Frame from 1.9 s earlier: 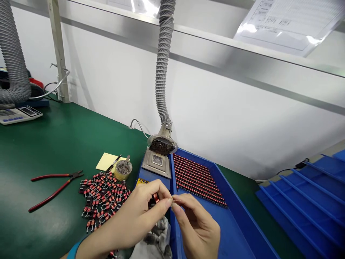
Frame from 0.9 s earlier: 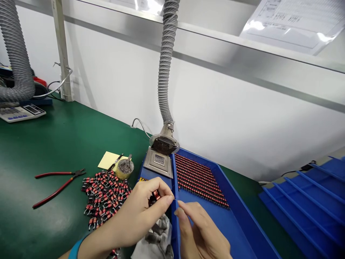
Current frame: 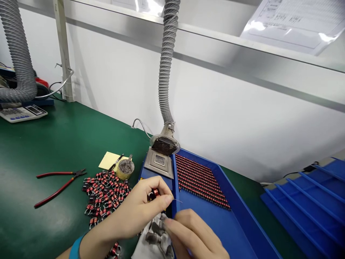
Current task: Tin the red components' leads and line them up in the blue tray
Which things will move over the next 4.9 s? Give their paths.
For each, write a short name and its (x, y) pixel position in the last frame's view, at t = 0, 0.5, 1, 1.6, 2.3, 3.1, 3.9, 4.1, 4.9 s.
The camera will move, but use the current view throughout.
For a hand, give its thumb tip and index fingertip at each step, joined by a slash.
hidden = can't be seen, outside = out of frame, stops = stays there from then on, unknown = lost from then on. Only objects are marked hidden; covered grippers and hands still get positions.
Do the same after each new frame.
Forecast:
small component with thin wire lead: (175, 199) (178, 212) (179, 211) (180, 209) (183, 213) (182, 213) (183, 208) stops
left hand: (174, 195)/(169, 204) (175, 209)/(177, 222) (177, 208)/(174, 220) (175, 208)/(177, 221) (176, 211)/(179, 226) (175, 208)/(180, 222) (179, 211)/(180, 224) (176, 209)/(182, 221) (177, 209)/(179, 223)
right hand: (170, 221)/(162, 219) (180, 209)/(176, 216) (182, 213)/(183, 208) (198, 210)/(189, 226) (196, 209)/(191, 216) (192, 211)/(186, 219) (187, 207)/(182, 228) (193, 212)/(188, 225) (184, 207)/(178, 221)

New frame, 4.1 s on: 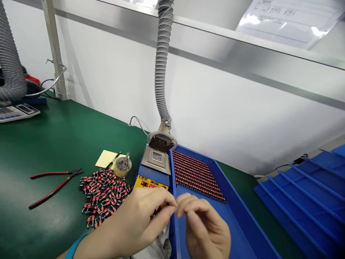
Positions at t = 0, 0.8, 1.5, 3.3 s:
small component with thin wire lead: (177, 206) (178, 205) (177, 204) (163, 151)
right hand: (187, 206)/(183, 219) (179, 201)/(173, 215) (207, 200)/(201, 206) (163, 150)/(166, 151)

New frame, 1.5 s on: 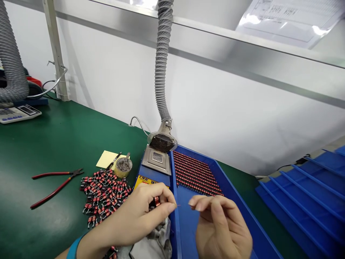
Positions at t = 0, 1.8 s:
small component with thin wire lead: (177, 205) (164, 151)
right hand: (207, 201)/(202, 207) (163, 151)/(167, 151)

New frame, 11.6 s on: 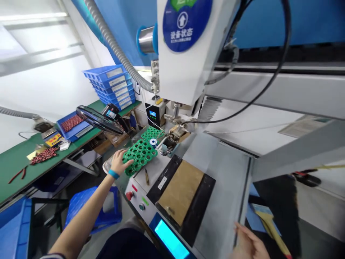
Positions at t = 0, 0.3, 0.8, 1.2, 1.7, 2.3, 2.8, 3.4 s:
green circuit board panel with round holes: (139, 155) (140, 157) (142, 159) (188, 193) (188, 191) (186, 190) (181, 192) (182, 193)
left hand: (127, 158)/(125, 154) (133, 150)/(131, 148) (133, 157)/(132, 157) (173, 201)/(171, 179) (182, 208)/(177, 182) (182, 208)/(177, 183) (167, 203)/(168, 184) (146, 211)/(144, 218)
right hand: (231, 222)/(228, 220) (189, 201)/(188, 202) (158, 176)/(164, 170) (197, 178)/(208, 179) (197, 181)/(203, 179) (175, 172)/(186, 166) (174, 172)/(187, 164) (169, 173)/(181, 164)

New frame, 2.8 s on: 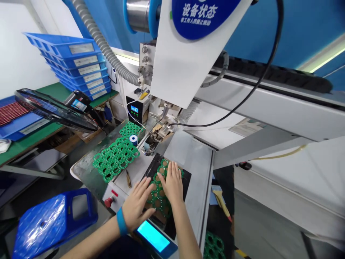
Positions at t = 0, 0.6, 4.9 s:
green circuit board panel with round holes: (163, 190) (164, 189) (166, 174)
left hand: (153, 208)/(153, 186) (128, 215)/(126, 222) outside
right hand: (158, 173)/(168, 163) (153, 173)/(163, 162) outside

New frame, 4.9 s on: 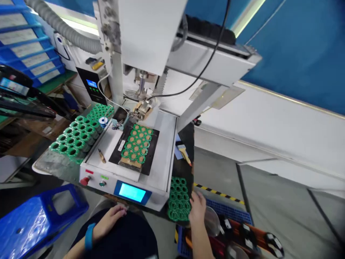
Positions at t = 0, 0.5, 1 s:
left hand: (127, 211)/(126, 213) (134, 213)/(133, 216) (134, 214)/(133, 217)
right hand: (200, 185)/(198, 184) (183, 201)/(183, 199) unknown

